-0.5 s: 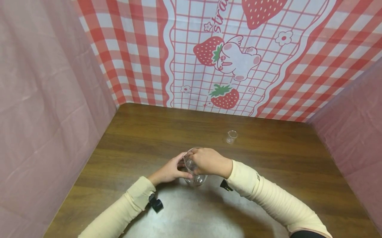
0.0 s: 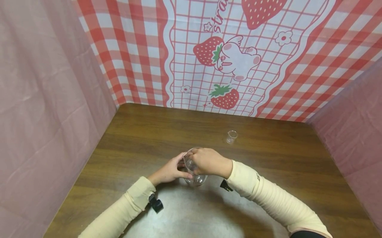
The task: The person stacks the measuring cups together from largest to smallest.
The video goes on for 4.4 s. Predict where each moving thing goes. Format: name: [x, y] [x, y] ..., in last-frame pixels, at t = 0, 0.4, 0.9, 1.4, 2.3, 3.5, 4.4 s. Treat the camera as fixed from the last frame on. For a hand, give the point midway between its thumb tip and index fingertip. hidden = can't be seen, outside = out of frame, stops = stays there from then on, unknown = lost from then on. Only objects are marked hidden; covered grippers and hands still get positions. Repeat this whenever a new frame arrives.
right hand: [195, 166] [195, 166] [195, 166] [195, 165] [197, 159] [212, 141] [222, 136]

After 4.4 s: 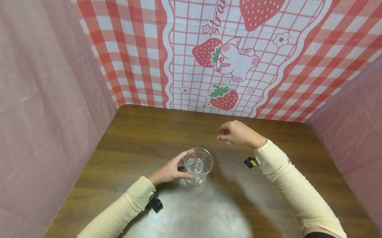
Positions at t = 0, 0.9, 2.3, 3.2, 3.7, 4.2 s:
right hand: [221, 136] [224, 134] [230, 130] [232, 132] stops

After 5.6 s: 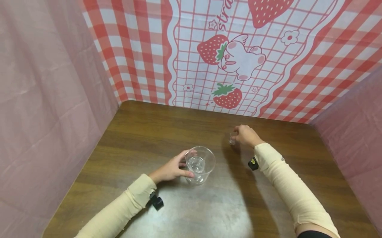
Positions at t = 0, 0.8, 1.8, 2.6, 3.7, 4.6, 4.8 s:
small clear glass beaker: [233, 138] [231, 138] [228, 137] [227, 137] stops
right hand: [235, 134] [234, 133] [230, 132] stops

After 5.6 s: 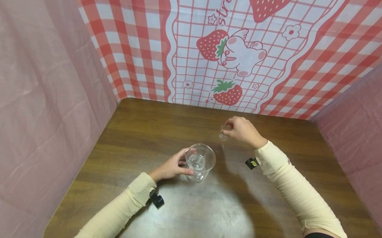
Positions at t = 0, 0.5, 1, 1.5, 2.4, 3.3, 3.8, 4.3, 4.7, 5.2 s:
small clear glass beaker: [224, 134] [224, 134] [223, 133] [221, 134] [216, 136] [208, 141] [204, 146] [199, 151] [198, 155] [196, 157]
right hand: [226, 129] [226, 129] [226, 129] [223, 129] [218, 132] [210, 139] [205, 143] [202, 148] [201, 151] [197, 155]

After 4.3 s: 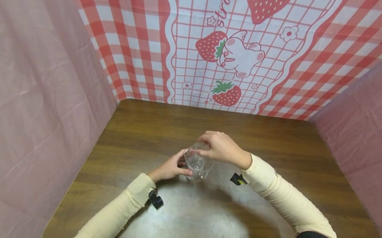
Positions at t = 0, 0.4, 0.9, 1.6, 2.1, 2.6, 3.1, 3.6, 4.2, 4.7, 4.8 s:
small clear glass beaker: [199, 151] [197, 155] [195, 158] [194, 161] [193, 162] [193, 164] [193, 165] [194, 165] [194, 165] hidden hidden
right hand: [201, 148] [200, 152] [197, 155] [195, 159] [195, 160] [195, 161] [195, 161] [196, 161] [195, 161] [193, 159] [193, 158]

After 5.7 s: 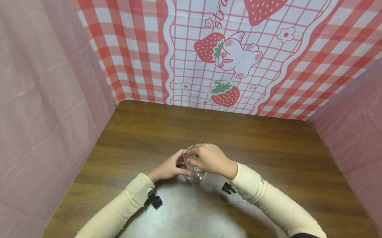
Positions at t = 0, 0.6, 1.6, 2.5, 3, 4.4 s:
right hand: [191, 158] [191, 158] [194, 153] [202, 150] [205, 150] [211, 151]

